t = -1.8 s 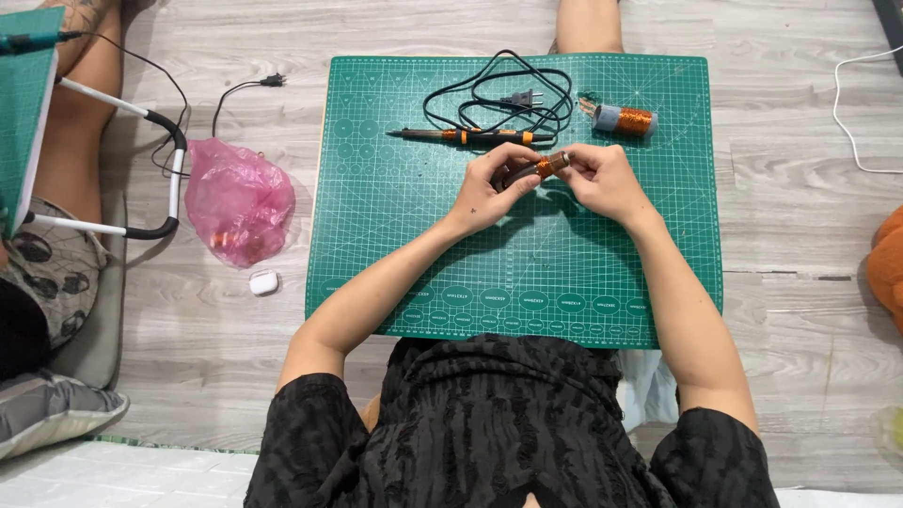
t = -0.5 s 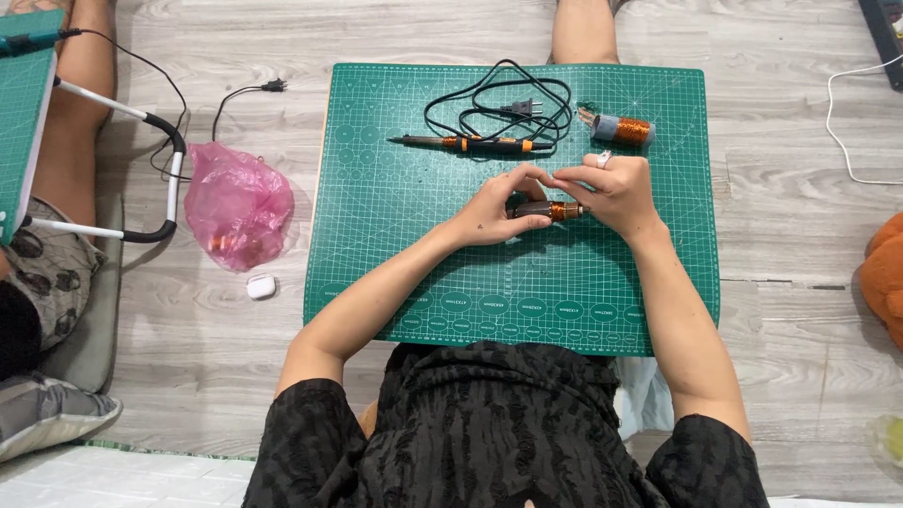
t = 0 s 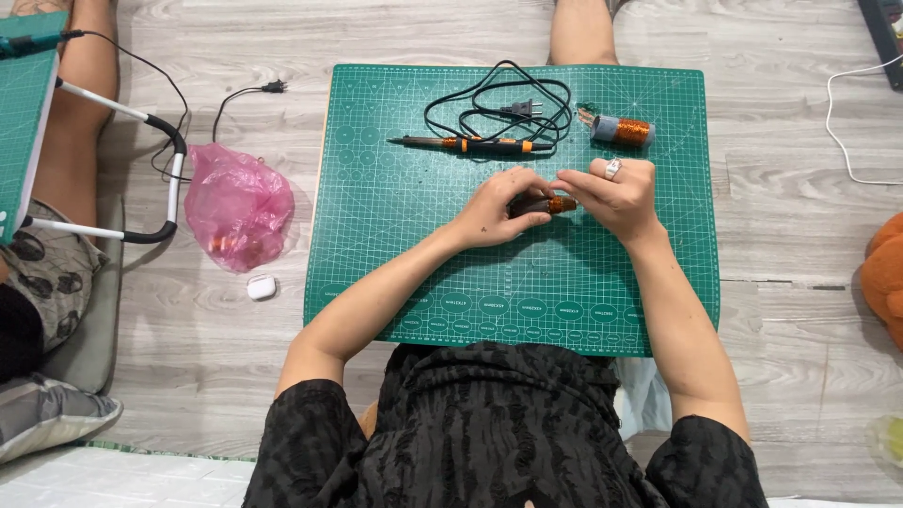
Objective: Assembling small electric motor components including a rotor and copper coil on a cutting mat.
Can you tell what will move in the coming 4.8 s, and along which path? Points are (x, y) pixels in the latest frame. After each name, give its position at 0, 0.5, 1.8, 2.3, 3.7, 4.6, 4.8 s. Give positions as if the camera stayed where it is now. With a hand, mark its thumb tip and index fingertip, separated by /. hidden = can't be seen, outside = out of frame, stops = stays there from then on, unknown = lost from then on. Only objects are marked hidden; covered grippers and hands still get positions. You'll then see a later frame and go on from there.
motor rotor with copper windings: (545, 206) (523, 166) (543, 204) (538, 198) (536, 185) (542, 219) (541, 218)
left hand: (551, 216)/(551, 193) (534, 172)/(529, 157) (549, 215)/(552, 176) (547, 210)/(550, 185) (539, 191)/(544, 174) (547, 232)/(557, 197) (548, 229)/(551, 206)
right hand: (559, 176)/(561, 177) (565, 169)/(541, 177) (558, 176)/(566, 183) (555, 176)/(568, 185) (570, 186)/(563, 189) (554, 182)/(570, 189) (554, 181)/(573, 189)

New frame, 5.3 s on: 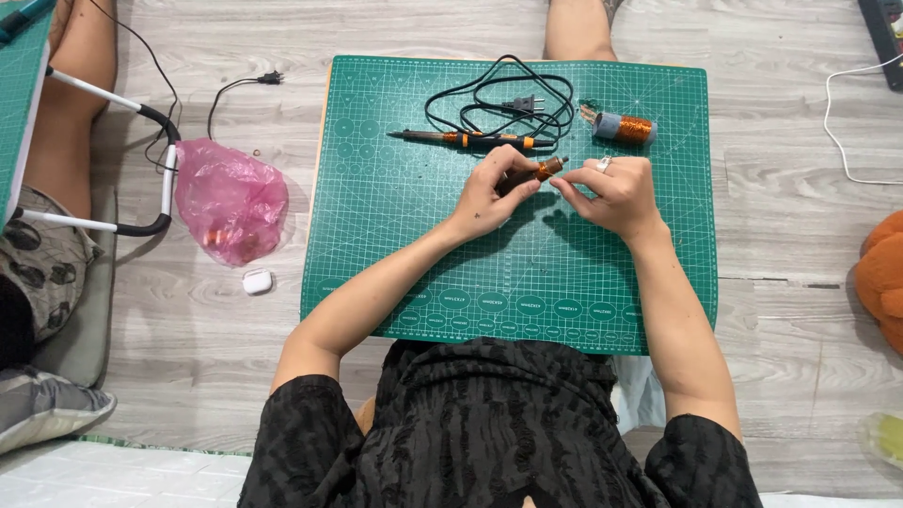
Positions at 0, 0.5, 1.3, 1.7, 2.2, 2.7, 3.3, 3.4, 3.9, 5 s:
motor rotor with copper windings: (532, 174) (526, 167) (544, 200) (543, 210) (529, 188) (521, 164) (535, 176) (538, 180) (543, 199) (527, 172)
left hand: (539, 185)/(538, 170) (538, 171)/(536, 157) (550, 208)/(554, 196) (547, 221)/(550, 181) (546, 197)/(543, 179) (535, 170)/(531, 152) (542, 181)/(544, 161) (544, 186)/(546, 166) (546, 206)/(553, 190) (539, 182)/(539, 163)
right hand: (560, 171)/(568, 182) (569, 174)/(554, 183) (557, 169)/(556, 170) (555, 173)/(564, 178) (554, 173)/(557, 176) (553, 173)/(550, 176) (554, 182)/(545, 184) (554, 183)/(546, 183) (561, 181)/(560, 179) (552, 177)/(549, 182)

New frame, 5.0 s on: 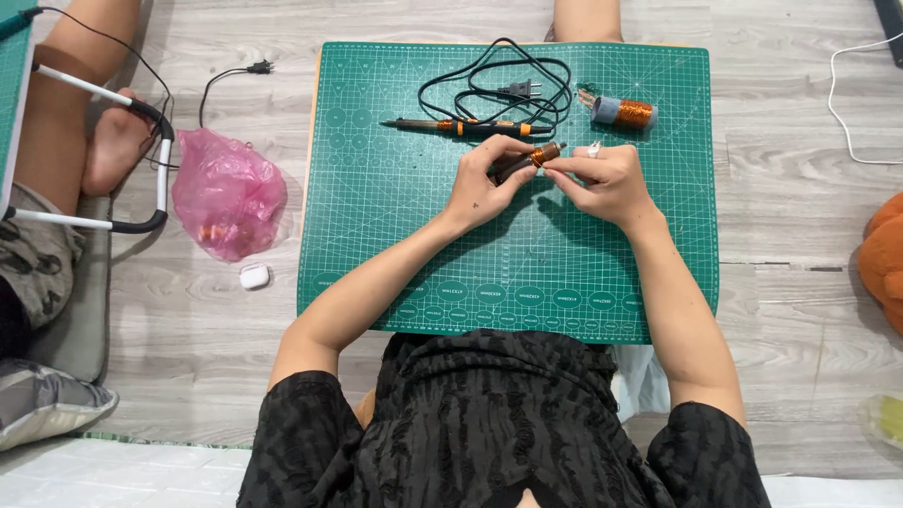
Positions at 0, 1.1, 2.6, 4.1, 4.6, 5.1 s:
motor rotor with copper windings: (525, 161) (545, 202) (527, 165) (523, 158) (528, 174) (538, 199)
small ring of copper wire: hidden (729, 192) (723, 196) (722, 188) (723, 188) (696, 176)
left hand: (537, 171)/(537, 151) (548, 209)/(554, 187) (537, 172)/(536, 158) (510, 144)/(530, 142) (539, 186)/(540, 164) (546, 213)/(545, 181)
right hand: (550, 165)/(547, 170) (560, 163)/(558, 160) (560, 158)/(552, 162) (565, 155)/(548, 169) (568, 158)/(552, 170) (556, 162)/(556, 164)

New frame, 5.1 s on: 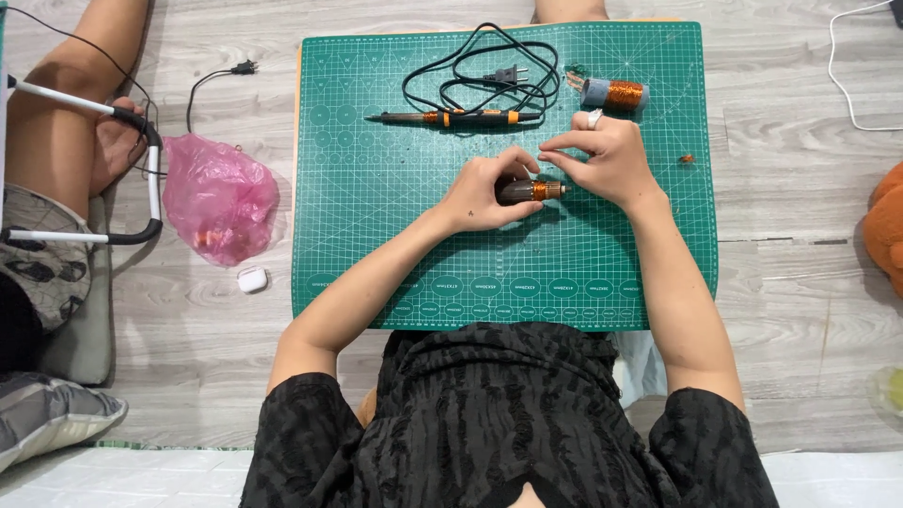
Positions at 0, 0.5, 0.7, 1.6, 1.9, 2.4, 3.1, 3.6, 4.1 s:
motor rotor with copper windings: (528, 190) (526, 188) (526, 186) (501, 150) (503, 150) (506, 153) (524, 177) (530, 193) (514, 159)
small ring of copper wire: (687, 158) (671, 160) (660, 157) (648, 160) (636, 151) (632, 148) (639, 139) (652, 123) (636, 126)
left hand: (536, 204)/(534, 173) (535, 200)/(533, 170) (536, 198)/(533, 170) (520, 154)/(502, 136) (522, 157)/(503, 137) (523, 163)/(510, 136) (538, 190)/(537, 164) (539, 201)/(538, 182) (530, 170)/(523, 149)
right hand: (544, 152)/(545, 154) (540, 152)/(551, 157) (541, 150)/(550, 159) (542, 155)/(527, 151) (541, 159)/(524, 160) (544, 158)/(529, 162) (562, 171)/(539, 166) (548, 168)/(550, 170) (552, 160)/(553, 160)

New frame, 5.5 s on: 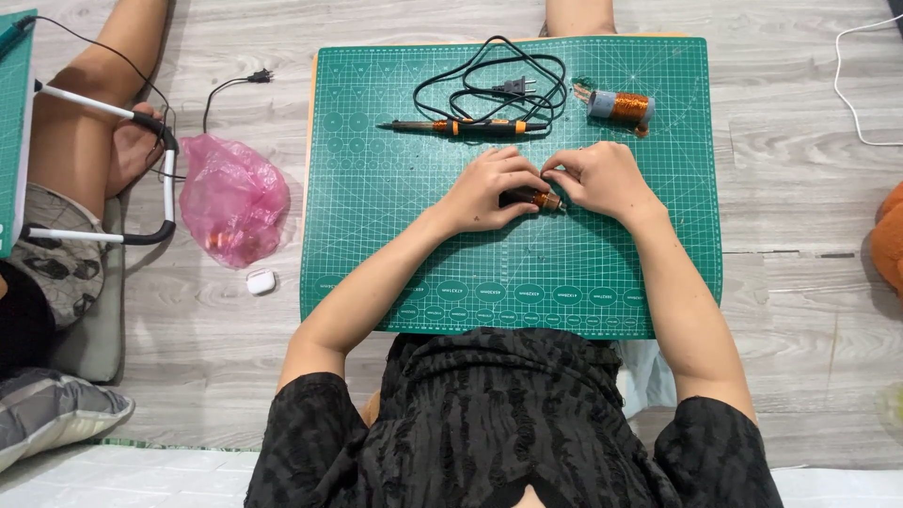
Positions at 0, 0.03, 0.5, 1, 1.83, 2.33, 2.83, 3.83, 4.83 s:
motor rotor with copper windings: (532, 199) (532, 198) (530, 186) (533, 184) (522, 182) stops
left hand: (540, 206)/(543, 189) (540, 206)/(543, 187) (539, 198)/(535, 176) (548, 202)/(541, 167) (529, 500)/outside outside (476, 478)/(481, 428) outside (497, 479)/(512, 414)
right hand: (556, 170)/(552, 172) (556, 170)/(553, 172) (553, 186)/(550, 180) (549, 190)/(553, 174) (544, 190)/(545, 175) stops

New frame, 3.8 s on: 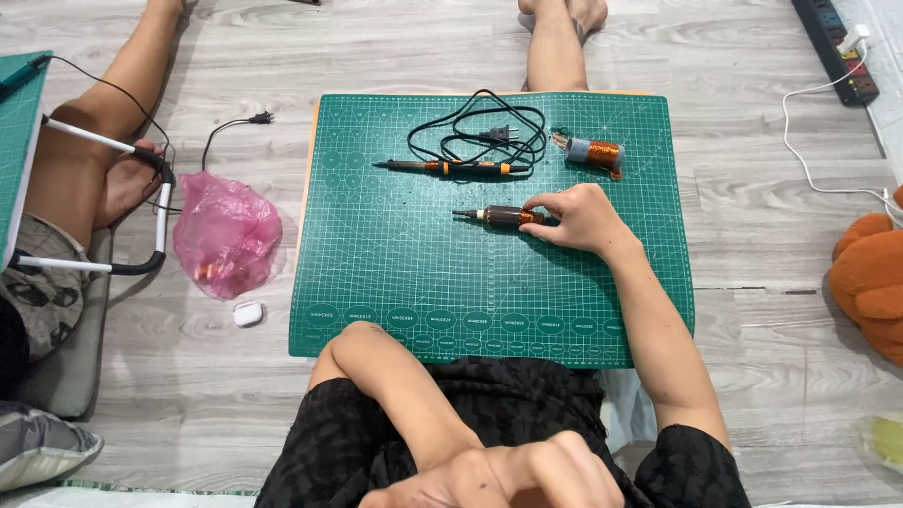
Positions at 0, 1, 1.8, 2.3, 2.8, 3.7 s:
left hand: outside (496, 463)/(508, 410) (356, 409)/(387, 438) unknown

